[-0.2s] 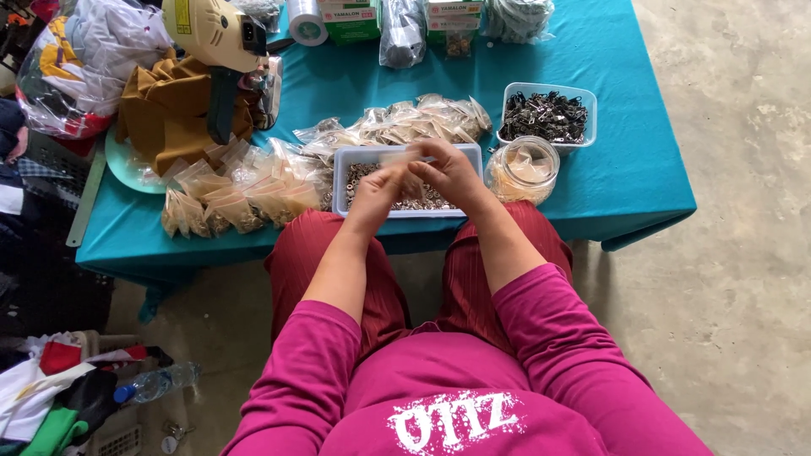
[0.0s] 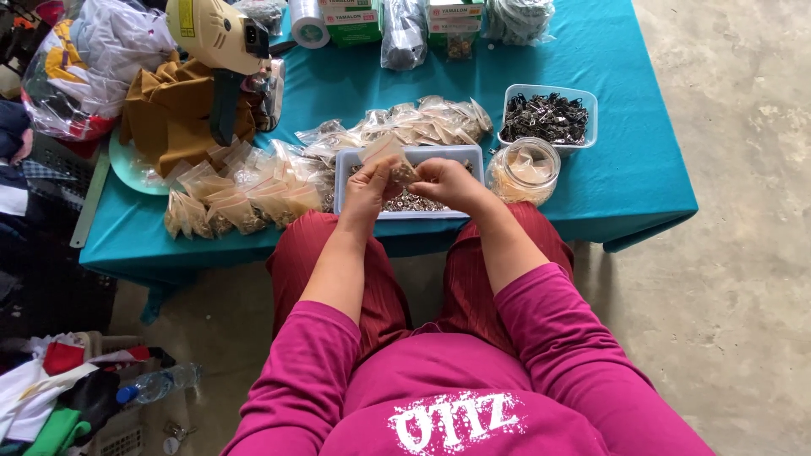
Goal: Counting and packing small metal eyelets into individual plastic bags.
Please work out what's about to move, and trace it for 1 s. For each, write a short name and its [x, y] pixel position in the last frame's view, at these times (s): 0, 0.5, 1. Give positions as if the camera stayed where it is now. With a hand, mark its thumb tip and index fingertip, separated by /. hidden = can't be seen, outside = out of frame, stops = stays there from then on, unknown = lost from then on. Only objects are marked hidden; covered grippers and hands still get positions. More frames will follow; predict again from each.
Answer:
small clear plastic bag of eyelets: [390, 162] [383, 166] [403, 182]
left hand: [392, 161]/[397, 156] [409, 174]/[405, 154] [421, 192]/[424, 175]
right hand: [411, 195]/[410, 184] [414, 170]/[413, 167] [402, 173]/[404, 169]

